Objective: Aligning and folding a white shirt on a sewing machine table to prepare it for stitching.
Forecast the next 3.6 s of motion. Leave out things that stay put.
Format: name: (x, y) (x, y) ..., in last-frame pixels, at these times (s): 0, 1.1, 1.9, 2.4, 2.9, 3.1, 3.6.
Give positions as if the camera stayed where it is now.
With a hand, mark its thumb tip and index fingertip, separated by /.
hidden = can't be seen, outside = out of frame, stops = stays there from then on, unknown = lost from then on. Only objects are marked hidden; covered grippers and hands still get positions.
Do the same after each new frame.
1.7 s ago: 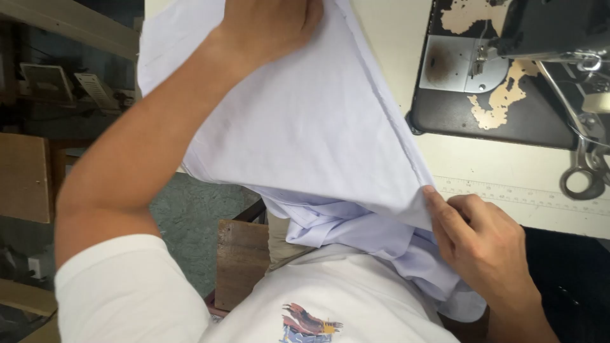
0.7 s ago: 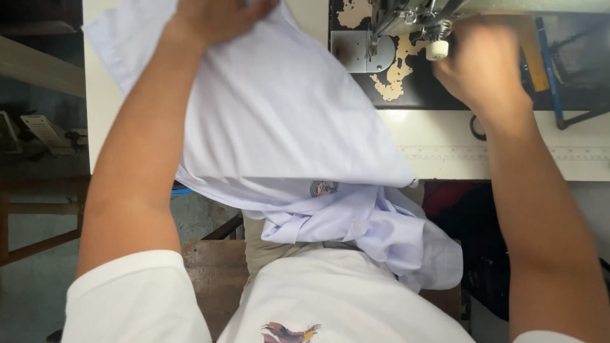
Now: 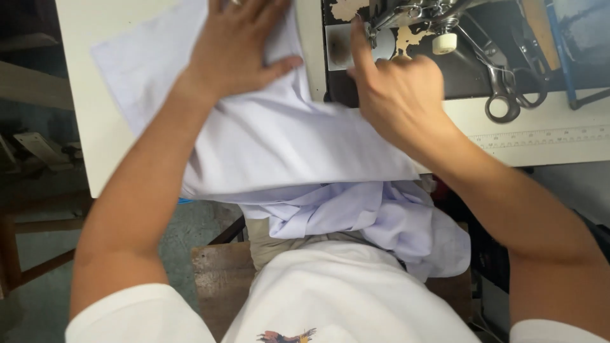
white shirt: (281, 138) (273, 135) (271, 132) (270, 123) (267, 134) (266, 136) (270, 132)
left hand: (307, 69)/(293, 2) (358, 165)/(362, 92) (361, 166)/(370, 99) (351, 144)/(330, 128) (351, 132)/(359, 83) (363, 148)/(375, 97) (356, 150)/(362, 95)
right hand: (362, 74)/(360, 32) (402, 70)/(371, 67) (405, 72)/(373, 68) (407, 73)/(372, 68) (383, 70)/(371, 65) (385, 69)/(371, 64) (407, 72)/(369, 68)

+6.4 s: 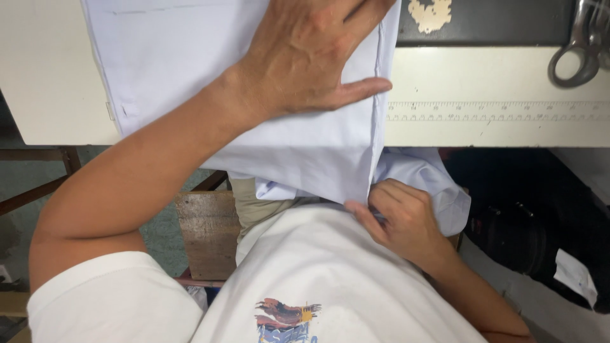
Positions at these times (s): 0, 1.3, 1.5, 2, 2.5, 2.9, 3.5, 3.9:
white shirt: (267, 105) (265, 81) (263, 80) (265, 87) (270, 106) (277, 107) (287, 105) hidden
left hand: (386, 89)/outside (377, 94)/outside (379, 84)/outside (383, 78)/outside (385, 75)/outside (386, 87)/outside (153, 55)/outside unknown
right hand: (351, 206)/(382, 212) outside outside outside outside outside (380, 113)/(381, 73) (339, 183)/(355, 166)

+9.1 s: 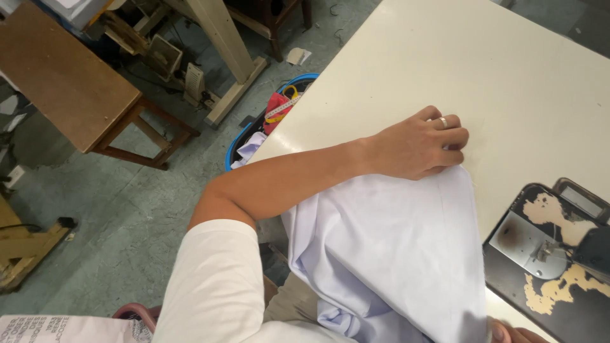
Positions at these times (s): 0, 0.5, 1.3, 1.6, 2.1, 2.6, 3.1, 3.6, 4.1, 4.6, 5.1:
white shirt: (391, 257) (409, 244) (388, 257) (388, 252) (395, 257) (395, 257) (385, 252) (390, 254) (395, 254) (400, 256) (389, 252)
left hand: (455, 155)/(448, 157) (461, 146)/(468, 145) (448, 155)/(447, 154) (454, 159)/(447, 155) (457, 160)/(453, 155) (456, 163)/(450, 161) (454, 164)/(447, 160) (456, 163)/(478, 153) (453, 152)/(450, 155) (461, 165)/(475, 164) (445, 152)/(443, 157)

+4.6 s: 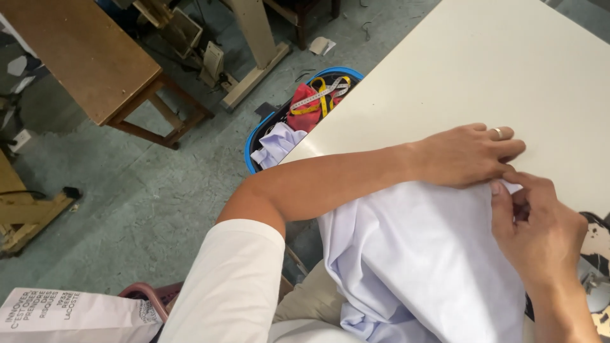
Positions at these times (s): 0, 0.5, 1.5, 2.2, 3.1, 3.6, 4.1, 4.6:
white shirt: (429, 267) (418, 260) (415, 256) (415, 257) (446, 241) (435, 221) (443, 230) (429, 249)
left hand: (509, 182)/(521, 182) (490, 166)/(486, 171) (488, 170)/(486, 169) (491, 166)/(482, 172) unknown
right hand: (501, 185)/(515, 174) (479, 201)/(500, 174) (471, 200)/(491, 176) (469, 202)/(494, 178) (496, 189)/(508, 214) (482, 170)/(485, 168) (482, 175)/(488, 171) (468, 185)/(477, 180)

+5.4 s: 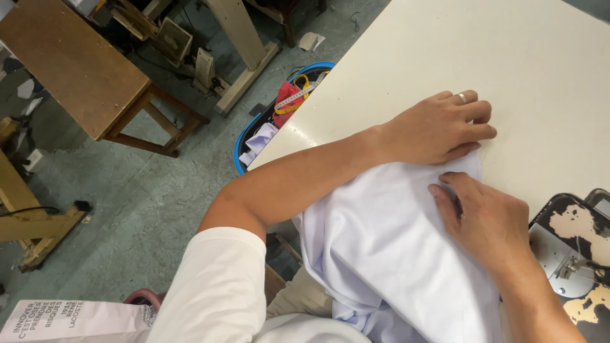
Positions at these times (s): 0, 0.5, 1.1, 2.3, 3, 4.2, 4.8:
white shirt: (400, 248) (392, 247) (396, 240) (396, 260) (392, 247) stops
left hand: (477, 141)/(483, 137) (477, 145)/(480, 142) (465, 142)/(488, 147) (459, 144)/(465, 144) stops

